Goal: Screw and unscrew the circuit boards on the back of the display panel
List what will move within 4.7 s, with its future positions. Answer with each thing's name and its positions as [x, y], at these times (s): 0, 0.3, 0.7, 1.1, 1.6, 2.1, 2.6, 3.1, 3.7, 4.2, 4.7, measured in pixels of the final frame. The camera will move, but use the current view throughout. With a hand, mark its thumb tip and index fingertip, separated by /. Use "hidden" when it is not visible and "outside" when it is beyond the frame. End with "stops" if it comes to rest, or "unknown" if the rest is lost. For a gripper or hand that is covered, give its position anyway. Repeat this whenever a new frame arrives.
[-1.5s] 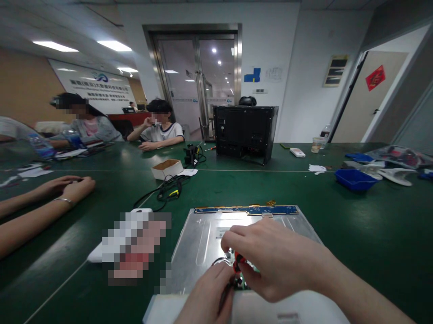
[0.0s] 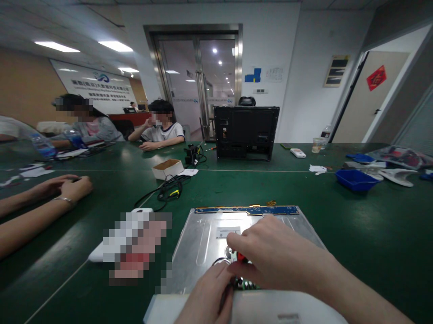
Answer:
red and black screwdriver: [240, 258] [239, 266] [240, 261] [240, 261] [240, 268] [238, 267] [241, 260] [234, 264] [239, 257] [240, 263] [242, 261]
right hand: [234, 270]/[242, 258] [242, 285]/[238, 271] [233, 274]/[238, 263] [241, 272]/[233, 261] [245, 277]/[231, 265] [246, 279]/[233, 268] [231, 273]/[237, 261] [226, 272]/[229, 262] [225, 266]/[244, 264] [241, 282]/[234, 264] [239, 271]/[235, 262]

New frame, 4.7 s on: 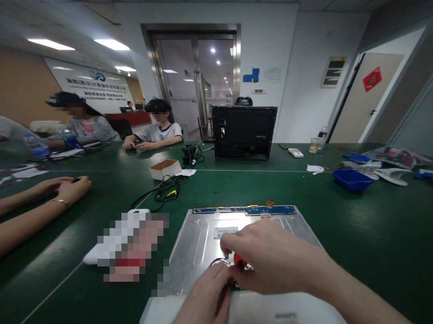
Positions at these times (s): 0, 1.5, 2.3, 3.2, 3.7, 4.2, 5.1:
red and black screwdriver: [239, 261] [237, 270] [238, 262] [236, 265] stops
right hand: [236, 271]/[232, 262] [225, 283]/[238, 275] [224, 276]/[237, 265] [236, 272]/[234, 267] [231, 272]/[234, 264] [231, 276]/[231, 266] [237, 275]/[228, 262]

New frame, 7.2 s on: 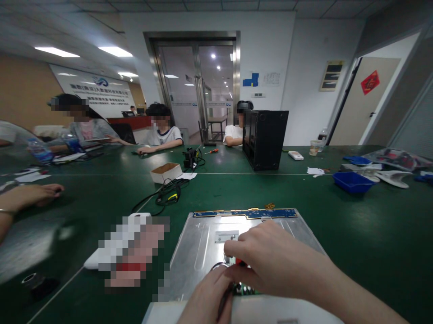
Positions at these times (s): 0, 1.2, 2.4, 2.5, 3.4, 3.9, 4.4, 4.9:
right hand: [231, 273]/[237, 266] [233, 270]/[236, 261] [235, 275]/[237, 268] [238, 277]/[236, 268] [227, 286]/[238, 272] [228, 288]/[237, 272] [232, 284]/[236, 270] [229, 283]/[234, 264]

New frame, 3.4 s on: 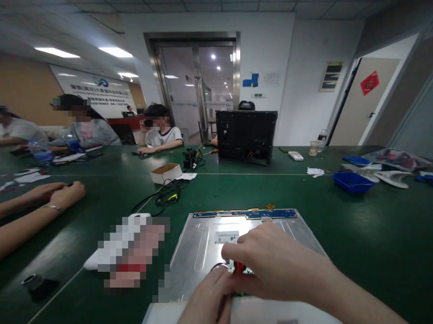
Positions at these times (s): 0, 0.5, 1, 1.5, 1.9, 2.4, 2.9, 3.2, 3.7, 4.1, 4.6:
right hand: [227, 286]/[238, 272] [228, 289]/[236, 272] [232, 285]/[236, 271] [229, 283]/[234, 265] [238, 278]/[235, 268] [238, 270]/[234, 266] [231, 272]/[240, 269] [242, 277]/[234, 267] [238, 273]/[234, 264] [230, 279]/[235, 263] [229, 281]/[236, 267]

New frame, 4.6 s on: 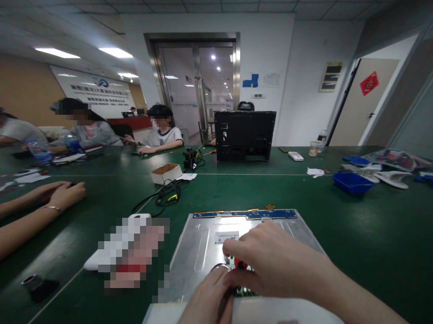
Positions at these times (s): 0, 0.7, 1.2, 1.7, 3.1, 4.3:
right hand: [229, 281]/[236, 268] [239, 273]/[235, 267] [238, 273]/[229, 261] [237, 272]/[233, 263] [237, 275]/[232, 266] [232, 275]/[234, 264]

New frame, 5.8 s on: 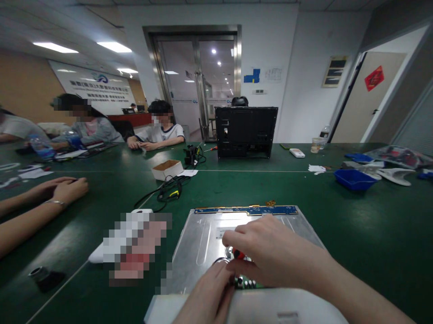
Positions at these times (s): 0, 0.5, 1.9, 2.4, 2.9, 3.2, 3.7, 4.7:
red and black screwdriver: [238, 255] [247, 243] [279, 208] [275, 213] [275, 215] stops
small screw: hidden hidden hidden hidden hidden [239, 231] [272, 243] [272, 246]
left hand: [232, 289]/[244, 280] [231, 289]/[242, 284] [234, 232]/[232, 229] [234, 230]/[231, 229] [229, 227]/[229, 232] [242, 232]/[245, 237] [269, 243]/[273, 246] [271, 250]/[273, 248]
right hand: [233, 268]/[234, 254] [241, 255]/[238, 243] [283, 212]/[280, 210] [279, 214]/[277, 216] [279, 217]/[277, 218] [279, 216]/[277, 217] [279, 217]/[279, 220] [279, 219]/[279, 222]

